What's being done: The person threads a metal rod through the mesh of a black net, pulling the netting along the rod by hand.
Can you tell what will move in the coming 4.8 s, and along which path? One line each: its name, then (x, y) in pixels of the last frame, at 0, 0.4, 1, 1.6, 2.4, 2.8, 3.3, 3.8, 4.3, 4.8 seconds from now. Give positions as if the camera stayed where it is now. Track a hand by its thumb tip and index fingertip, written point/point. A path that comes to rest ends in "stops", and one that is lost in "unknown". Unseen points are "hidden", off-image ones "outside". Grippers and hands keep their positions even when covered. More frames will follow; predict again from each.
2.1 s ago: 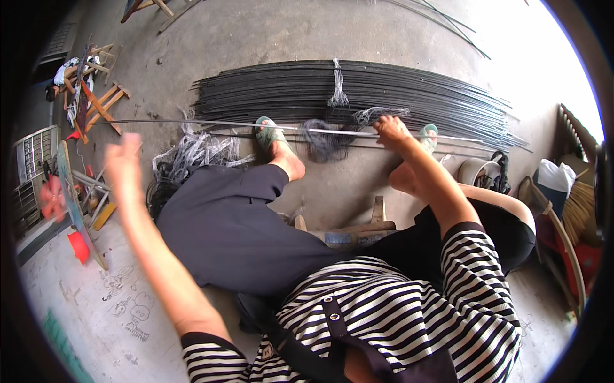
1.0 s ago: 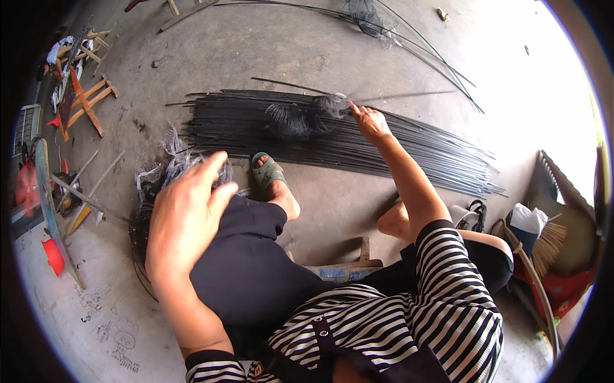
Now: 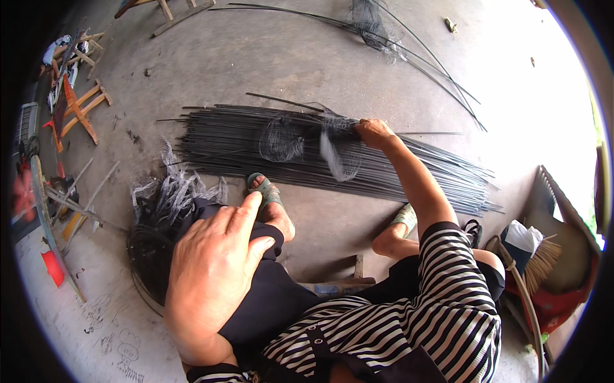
black net threaded on thin rods: (312, 137) (327, 86) (387, 9) (375, 27) stops
bundled black net with white edge: hidden hidden hidden hidden (404, 242) (424, 242) (438, 359) (319, 247) (465, 300) (269, 176)
left hand: (257, 242)/(248, 193) (263, 237)/(253, 187) (279, 224)/(274, 184) (287, 197)/(285, 161) (300, 203)/(295, 174) (328, 241)/(323, 209) (434, 348)/(445, 324) (107, 373)/outside (411, 310)/(411, 297) (188, 219)/(181, 219)
right hand: (355, 133)/(354, 129) (384, 85)/(388, 83) (450, 26)/(455, 29) (424, 162)/(430, 155) (396, 248)/(409, 241) (417, 246)/(421, 245) outside/(447, 380) (394, 256)/(399, 242) (429, 324)/(458, 278) (485, 89)/(419, 117)

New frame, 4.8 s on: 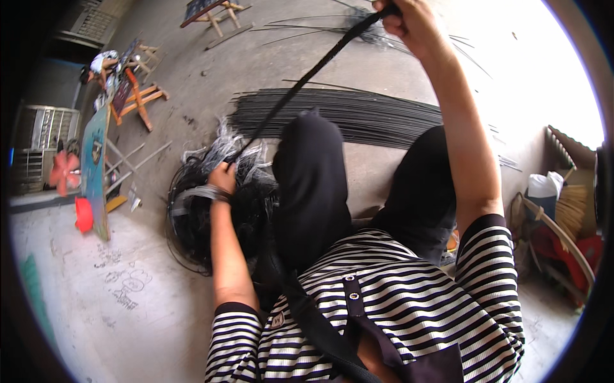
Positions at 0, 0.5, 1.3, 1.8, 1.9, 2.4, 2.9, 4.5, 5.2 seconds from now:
bundled black net with white edge: (297, 86) (315, 113) (319, 89) (291, 75) (298, 76) (305, 100) (318, 93) (311, 96) (304, 99)
left hand: (231, 164)/(224, 165) (256, 198)/(252, 195) (320, 77)/(322, 76) (284, 52)/(292, 55) (291, 54)/(299, 57) (261, 53)/(271, 57) (310, 68)/(312, 69) (296, 56)/(301, 63) (301, 58)/(306, 61)
right hand: outside/(340, 7) (303, 86)/(300, 85) (319, 63)/(305, 43) (334, 40)/(335, 44) (325, 49)/(329, 52) (341, 49)/(343, 53) (343, 43)/(341, 46) (334, 57)/(339, 63) (339, 40)/(340, 44)

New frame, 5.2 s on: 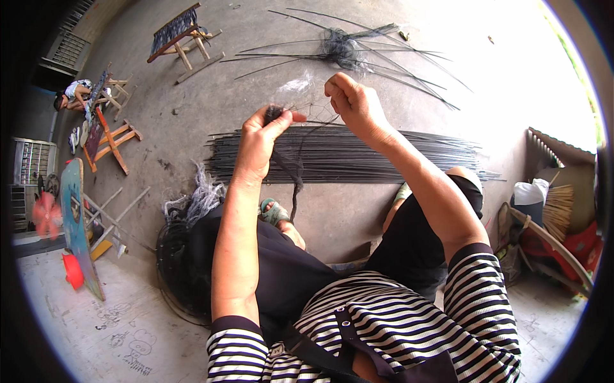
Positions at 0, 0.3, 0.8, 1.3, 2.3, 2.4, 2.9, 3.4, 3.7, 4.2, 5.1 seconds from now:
bundled black net with white edge: (289, 161) (294, 161) (274, 157) (291, 163) (326, 137) (326, 138) (322, 139) (321, 138) (320, 139) (316, 140) (288, 139)
left hand: (283, 114)/(288, 117) (310, 133)/(306, 121) (277, 107)/(280, 109) (248, 101)/(242, 118) (323, 151)/(325, 153) (323, 151)/(324, 154) (319, 158)/(320, 159) (319, 154)/(320, 156) (318, 154)/(322, 155) (316, 153)/(318, 153) (291, 140)/(296, 144)
right hand: (323, 86)/(324, 90) (306, 88)/(315, 86) (278, 131)/(282, 132) (307, 88)/(306, 100) (357, 59)/(361, 71) (356, 64)/(360, 76) (377, 74)/(353, 92) (356, 118)/(353, 84) (357, 114)/(353, 80) (351, 108)/(352, 92) (320, 139)/(327, 149)

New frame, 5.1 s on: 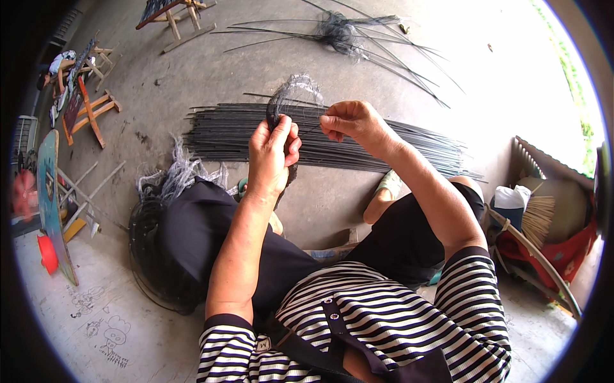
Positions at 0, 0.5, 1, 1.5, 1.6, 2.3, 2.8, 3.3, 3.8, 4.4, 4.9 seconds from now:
bundled black net with white edge: (276, 115) (284, 121) (274, 121) (221, 125) (217, 128) (208, 118) (251, 115) (270, 117) (248, 110) (266, 118) (270, 121)
thin dark metal rod: hidden hidden hidden hidden hidden (416, 121) (400, 131) (396, 136) (403, 125) (391, 131) (386, 128)
left hand: (280, 116)/(285, 121) (296, 126)/(298, 128) (287, 124)/(291, 125) (238, 122)/(246, 123) (239, 125)/(245, 125) (222, 106)/(226, 108) (266, 113)/(268, 111) (278, 121)/(287, 125) (242, 113)/(251, 112) (260, 116)/(269, 116) (264, 117)/(271, 120)
right hand: (311, 118)/(316, 129) (303, 116)/(303, 126) (301, 122)/(304, 130) (327, 135)/(330, 130) (332, 149)/(334, 143) (384, 119)/(383, 111) (315, 114)/(306, 102) (307, 116)/(292, 99) (333, 117)/(300, 103) (304, 110)/(288, 98) (304, 107)/(288, 95)

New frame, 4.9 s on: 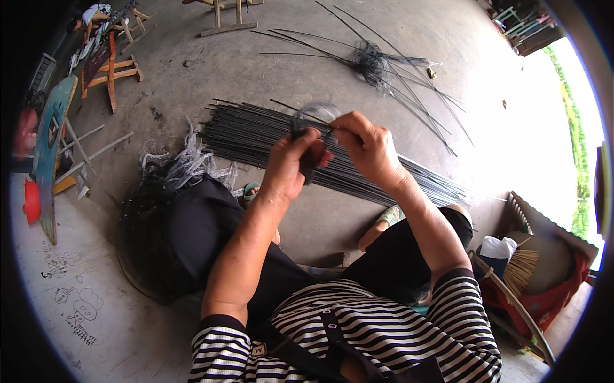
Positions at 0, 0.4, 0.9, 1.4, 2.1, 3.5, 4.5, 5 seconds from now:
bundled black net with white edge: (305, 134) (291, 129) (296, 135) (300, 139) (307, 141) (306, 146) (300, 147) (299, 149)
left hand: (300, 129)/(306, 133) (286, 123)/(293, 125) (279, 123)/(287, 123) (283, 128)/(290, 128) (293, 127)/(301, 130) (279, 122)/(287, 120) (266, 120)/(274, 118) (266, 119)/(273, 118)
right hand: (339, 130)/(328, 114) (336, 131)/(319, 120) (329, 132)/(320, 125) (330, 130)/(327, 121) (335, 125)/(327, 108) (329, 124)/(317, 103) (326, 124)/(311, 113) (322, 126)/(307, 116)

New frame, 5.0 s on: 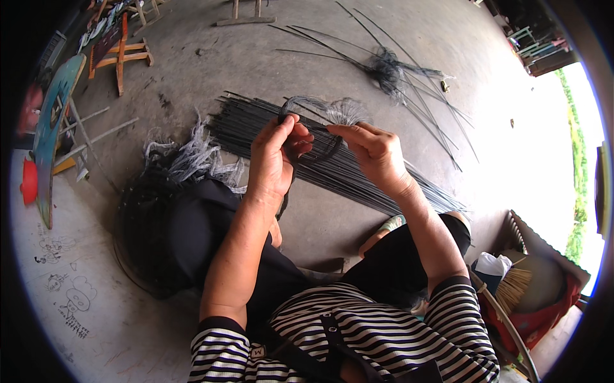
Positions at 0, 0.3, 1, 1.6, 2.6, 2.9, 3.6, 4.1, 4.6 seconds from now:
bundled black net with white edge: (315, 155) (320, 150) (317, 154) (323, 150) (327, 159) (322, 159) (346, 156) (343, 156) (337, 155)
thin dark metal rod: (414, 175) (415, 175) (412, 168) (413, 174) (408, 172) (412, 175) (437, 188) (425, 183) (422, 182)
left hand: (284, 120)/(291, 120) (292, 124)/(298, 124) (287, 124)/(294, 126) (291, 127)/(301, 124) (292, 127)/(302, 130) (269, 116)/(283, 124) (313, 140)/(324, 143) (311, 133)/(316, 135) (305, 129)/(311, 130)
right hand: (340, 133)/(327, 122) (340, 130)/(330, 113) (332, 131)/(321, 122) (334, 129)/(324, 116) (328, 131)/(316, 119) (335, 141)/(322, 127) (368, 144)/(360, 121) (356, 144)/(347, 120) (355, 137)/(345, 114)

